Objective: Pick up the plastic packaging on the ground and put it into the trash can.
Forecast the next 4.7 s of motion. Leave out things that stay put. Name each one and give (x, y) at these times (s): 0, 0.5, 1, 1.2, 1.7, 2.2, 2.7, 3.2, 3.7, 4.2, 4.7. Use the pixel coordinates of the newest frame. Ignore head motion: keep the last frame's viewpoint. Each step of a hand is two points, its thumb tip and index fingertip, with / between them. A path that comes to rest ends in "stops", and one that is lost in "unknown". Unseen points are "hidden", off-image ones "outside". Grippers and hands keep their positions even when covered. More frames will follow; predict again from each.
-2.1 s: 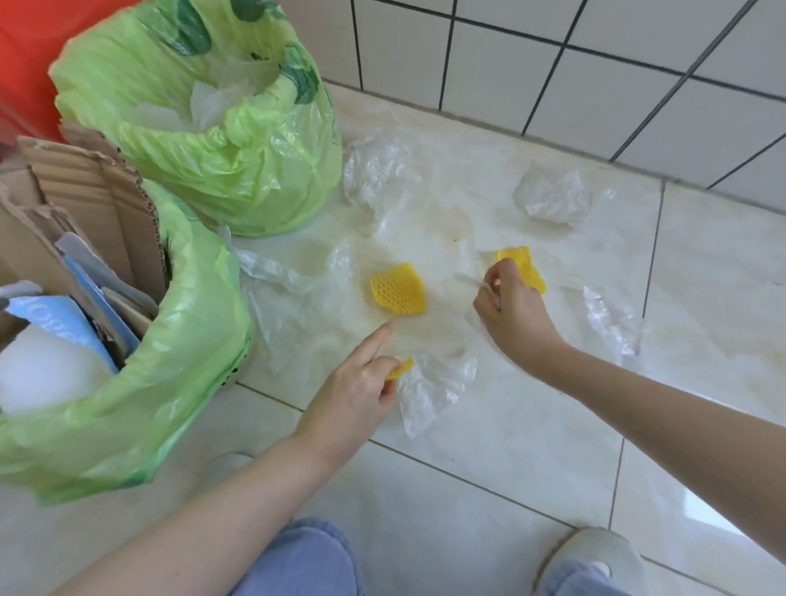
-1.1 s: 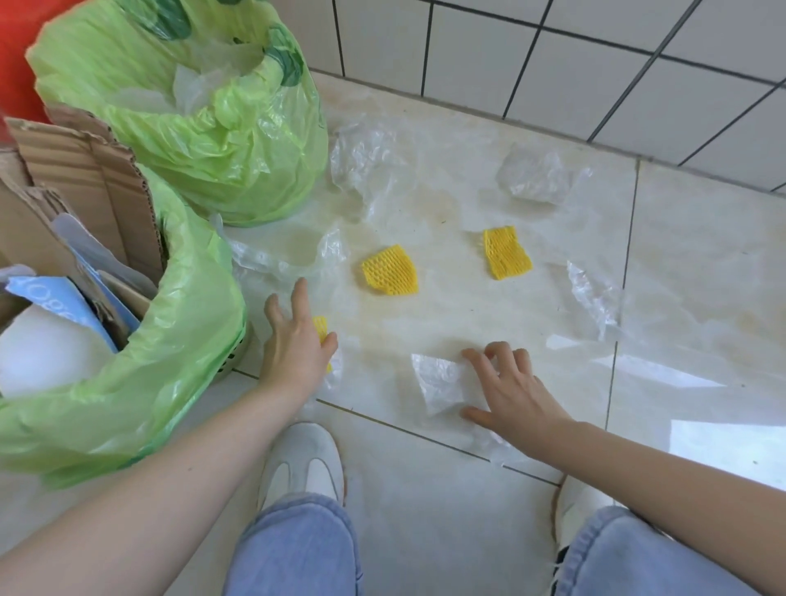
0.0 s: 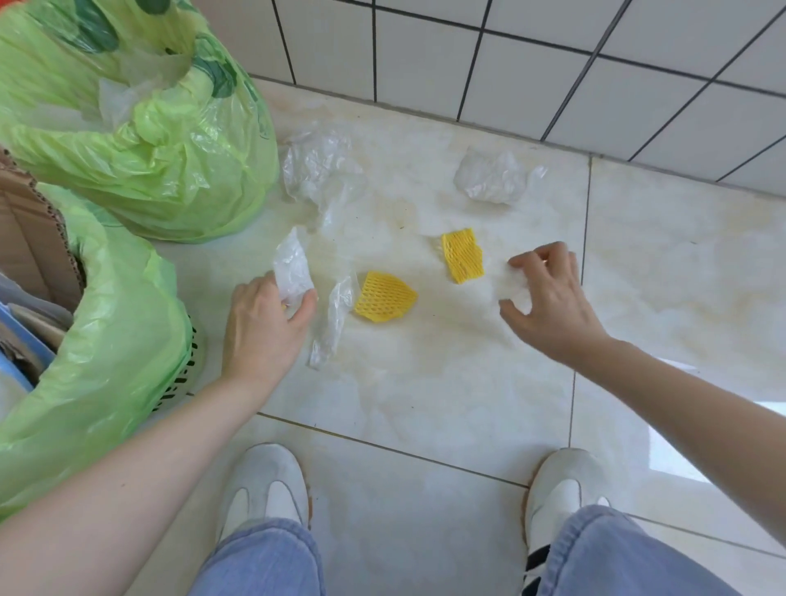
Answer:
yellow foam net: (384, 297) (384, 297) (384, 297) (384, 297) (453, 277) (463, 267) (457, 260) hidden hidden hidden hidden
yellow foam net: (462, 254) (462, 254) (462, 254) (462, 254) (461, 232) hidden hidden hidden hidden hidden hidden
clear plastic wrapper: (518, 290) (530, 298) (509, 290) (500, 254) (455, 262) (467, 246) (471, 225) (441, 261) (463, 162) (475, 179) (467, 196)
long clear plastic wrapper: (295, 273) (366, 312) (404, 317) (416, 314) (427, 302) (403, 277) (364, 244) (356, 183) (350, 145) (359, 174) (375, 198)
crumpled clear plastic bag: (322, 172) (322, 172) (322, 172) (322, 172) (322, 172) (322, 172) (322, 172) (322, 172) (326, 138) (323, 160) (332, 200)
crumpled clear plastic wad: (494, 177) (494, 177) (494, 177) (494, 177) (494, 177) (494, 177) (494, 177) (494, 177) (503, 164) (509, 186) (500, 215)
left hand: (308, 290)/(285, 304) (389, 341)/(353, 321) (391, 342)/(376, 302) (392, 334)/(390, 296) (391, 306)/(406, 289) (379, 300)/(380, 279) (341, 269)/(333, 252) (344, 210)/(325, 186) (351, 167)/(323, 149) (344, 200)/(328, 185) (350, 214)/(342, 209)
right hand: (507, 301)/(517, 269) (546, 326)/(544, 290) (535, 312)/(523, 285) (519, 281)/(511, 252) (495, 269)/(454, 232) (506, 263)/(484, 228) (482, 247)/(487, 237) (454, 280)/(455, 252) (473, 184)/(479, 160) (484, 205)/(493, 183) (471, 212)/(479, 204)

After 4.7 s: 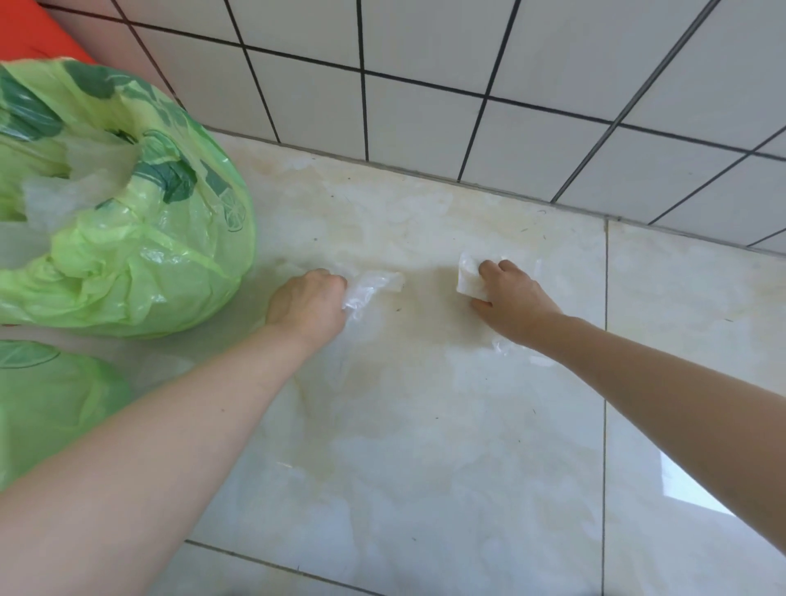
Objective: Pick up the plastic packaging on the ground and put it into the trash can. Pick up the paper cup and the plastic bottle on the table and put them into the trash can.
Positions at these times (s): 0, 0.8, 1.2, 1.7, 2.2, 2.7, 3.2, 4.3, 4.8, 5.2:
yellow foam net: hidden (66, 166) outside (2, 266) outside outside outside stops
yellow foam net: hidden (139, 42) outside hidden hidden hidden hidden hidden hidden hidden
clear plastic wrapper: (473, 278) (249, 165) (1, 91) (64, 196) (86, 201) hidden hidden hidden hidden hidden
long clear plastic wrapper: (368, 290) (132, 186) outside hidden hidden hidden hidden hidden hidden hidden
crumpled clear plastic bag: (322, 273) outside outside (61, 168) (95, 197) hidden hidden hidden hidden hidden
crumpled clear plastic wad: (510, 289) (308, 202) (74, 153) hidden hidden hidden hidden hidden hidden hidden
left hand: (341, 299)/(331, 290) (75, 122)/(39, 69) outside (70, 251)/(64, 235) (88, 273)/(92, 265) outside unknown
right hand: (477, 294)/(487, 284) (278, 148)/(267, 114) (33, 72)/outside (108, 181)/(92, 154) (134, 215)/(135, 207) outside unknown

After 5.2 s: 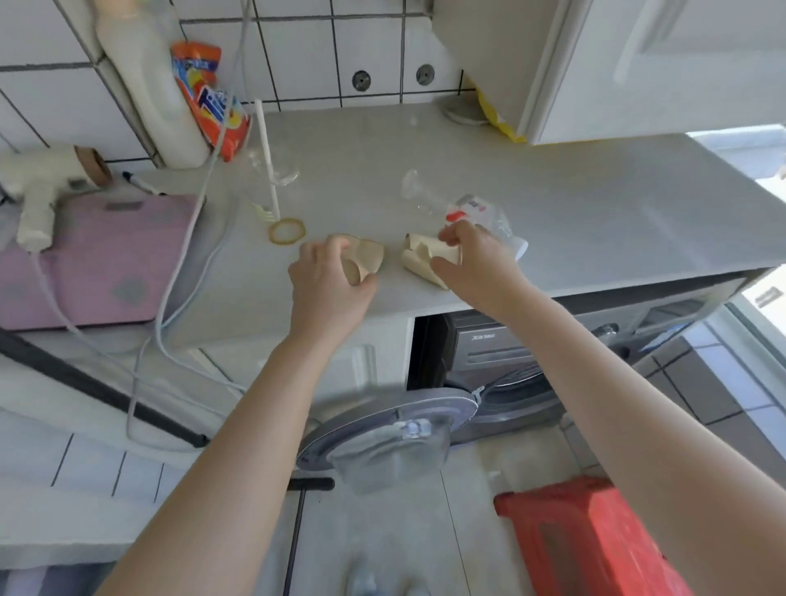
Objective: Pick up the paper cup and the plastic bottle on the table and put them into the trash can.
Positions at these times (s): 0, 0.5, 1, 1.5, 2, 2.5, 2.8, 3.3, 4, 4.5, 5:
crushed brown paper cup: (361, 258) (355, 265) (369, 249) (530, 414) outside outside outside outside outside outside outside
crushed brown paper cup: (427, 258) (415, 263) (443, 251) (610, 484) outside outside outside outside outside stops
left hand: (370, 274)/(350, 247) (371, 280)/(348, 250) (377, 252)/(364, 248) (565, 438)/(542, 430) outside outside outside outside outside outside outside
right hand: (432, 255)/(441, 235) (398, 267)/(416, 231) (432, 242)/(443, 231) (691, 496)/(662, 468) outside outside outside outside outside outside outside

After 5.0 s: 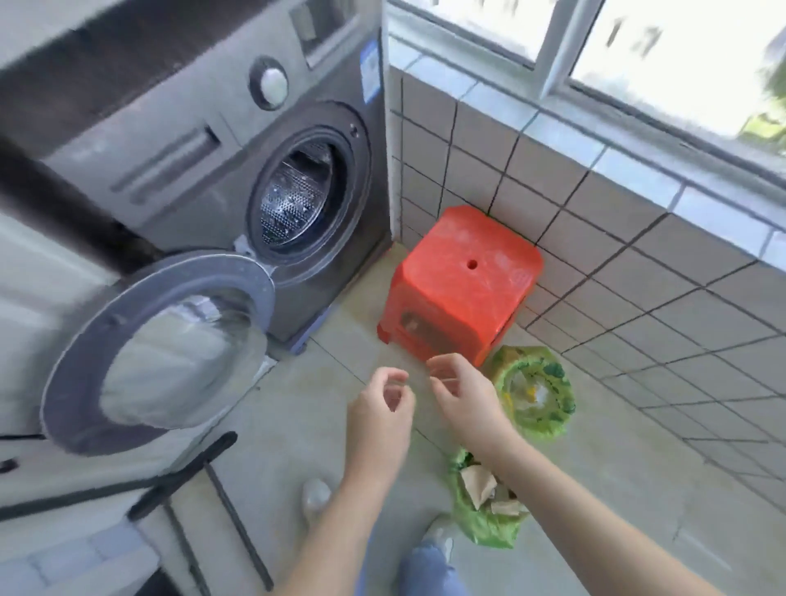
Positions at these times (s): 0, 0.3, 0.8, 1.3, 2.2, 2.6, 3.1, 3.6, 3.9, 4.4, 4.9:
clear plastic cup with straw: outside outside outside outside outside outside outside (247, 282) (478, 353) (567, 418) (519, 407)
clear plastic bottle with red label: outside outside outside outside outside outside outside (386, 407) (606, 472) (652, 501) (564, 465)
left hand: (407, 390)/(412, 380) (146, 365)/(142, 351) outside outside outside outside outside (244, 360)/(147, 193) (532, 409)/(467, 279) (614, 437)/(573, 369) (546, 415)/(527, 372)
right hand: (434, 377)/(427, 364) (199, 326)/(191, 308) outside outside outside outside outside (392, 331)/(401, 304) (658, 420)/(621, 416) (679, 456)/(664, 467) (576, 437)/(581, 443)

